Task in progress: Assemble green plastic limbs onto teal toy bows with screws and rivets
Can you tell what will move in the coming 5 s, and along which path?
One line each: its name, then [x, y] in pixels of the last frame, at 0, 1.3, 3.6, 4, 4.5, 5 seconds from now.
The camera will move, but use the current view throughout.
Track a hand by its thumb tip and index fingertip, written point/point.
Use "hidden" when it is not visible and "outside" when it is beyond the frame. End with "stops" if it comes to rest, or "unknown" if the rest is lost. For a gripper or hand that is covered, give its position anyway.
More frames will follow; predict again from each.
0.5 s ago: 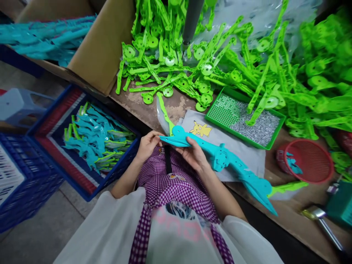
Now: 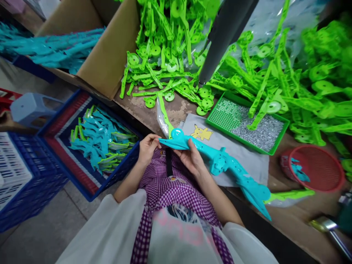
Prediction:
teal toy bow with green limbs: [220, 161] [215, 179] [189, 175] [159, 167] [141, 170] [142, 169]
small mallet with black handle: [339, 241] [339, 241] [339, 241] outside [344, 251] [222, 162]
left hand: [159, 138]/[159, 139] [144, 138]/[149, 135] [191, 166]/[193, 126] [151, 168]/[162, 158] [137, 174]/[140, 160] [136, 175]/[142, 157]
right hand: [184, 138]/[180, 138] [171, 156]/[180, 142] unknown

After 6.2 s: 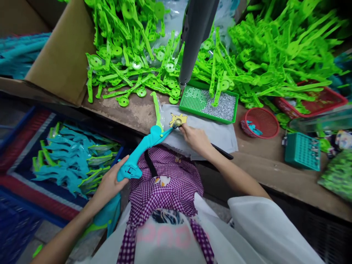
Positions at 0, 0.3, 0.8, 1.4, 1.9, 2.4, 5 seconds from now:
teal toy bow with green limbs: [130, 170] [130, 171] [124, 173] [135, 166] [129, 166] [105, 152] [223, 151]
small mallet with black handle: [199, 138] [198, 138] [223, 142] stops
left hand: [127, 177]/[128, 156] [127, 177]/[128, 157] [126, 179]/[125, 158] [138, 175]/[139, 156] [135, 176]/[138, 166] [116, 164]/[122, 147] [139, 116]/[133, 115]
right hand: [181, 129]/[181, 128] [181, 129]/[181, 129] [203, 129]/[202, 126] [168, 112]/[164, 114] [172, 121]/[164, 123] [129, 170]/[127, 146] [331, 160]/[297, 158]

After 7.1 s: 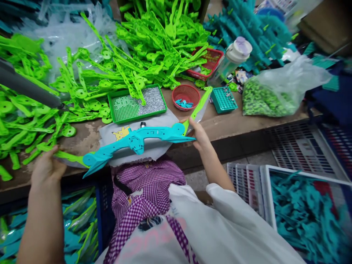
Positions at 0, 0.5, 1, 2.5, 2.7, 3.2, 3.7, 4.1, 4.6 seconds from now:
teal toy bow with green limbs: [136, 140] [133, 141] [138, 146] [134, 148] [116, 147] [117, 129] [101, 127] [90, 134] [46, 234]
right hand: [188, 116]/[180, 123] [210, 109]/[203, 116] [206, 122]/[206, 129] [151, 141]/[150, 138] [162, 123]/[155, 113] [153, 109]/[146, 103] [151, 101]/[144, 92] [145, 110]/[129, 99] [104, 196]/[77, 204]

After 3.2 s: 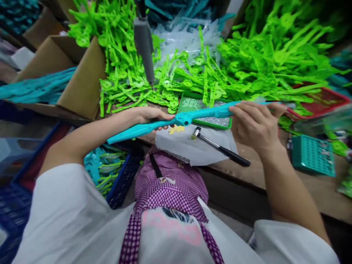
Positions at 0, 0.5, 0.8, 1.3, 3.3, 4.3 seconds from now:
teal toy bow with green limbs: [184, 119] [183, 112] [174, 113] [114, 159] hidden hidden
left hand: [172, 119]/[170, 125] [138, 127]/[144, 113] [132, 124]/[135, 114] [119, 149]/[132, 146] [125, 153]/[125, 149] [48, 110]/[48, 106]
right hand: [228, 118]/[224, 110] [236, 111]/[233, 101] [227, 116]/[224, 101] [156, 161]/[142, 154] unknown

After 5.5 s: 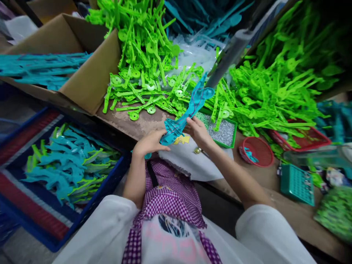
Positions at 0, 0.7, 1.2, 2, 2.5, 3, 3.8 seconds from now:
small mallet with black handle: [203, 153] [235, 167] [250, 169] stops
teal bow half shell: [177, 128] [191, 147] [203, 153] [201, 153] [200, 153] [208, 147] [233, 134]
thin purple wire: hidden hidden hidden [188, 141] [178, 146] [168, 141] [160, 133]
left hand: [169, 149]/[168, 139] [186, 174]/[180, 161] [186, 177]/[186, 163] [205, 128]/[203, 134] [195, 113]/[195, 124] [182, 142]/[183, 124] [216, 166]/[213, 154]
right hand: [185, 117]/[181, 119] [226, 164]/[225, 161] [232, 127]/[213, 128] [215, 123]/[205, 131] [216, 123]/[204, 131] [231, 113]/[213, 120] [270, 102]/[245, 105]

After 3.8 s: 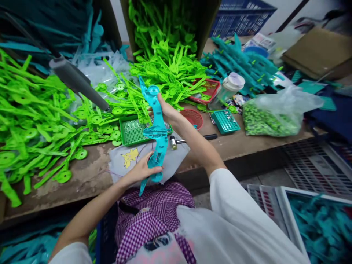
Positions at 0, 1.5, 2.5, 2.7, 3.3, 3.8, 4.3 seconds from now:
teal bow half shell: [158, 132] [146, 125] [137, 126] [141, 125] [136, 126] stops
left hand: [163, 169]/[161, 155] [159, 152]/[154, 143] [158, 149]/[152, 144] [159, 150]/[153, 146] [157, 149]/[151, 144] stops
right hand: [158, 94]/[152, 103] [229, 119]/[226, 117] [154, 142]/[151, 145] [153, 143]/[150, 145] [159, 144]/[159, 144] [168, 153]/[167, 152] [168, 152]/[169, 152]

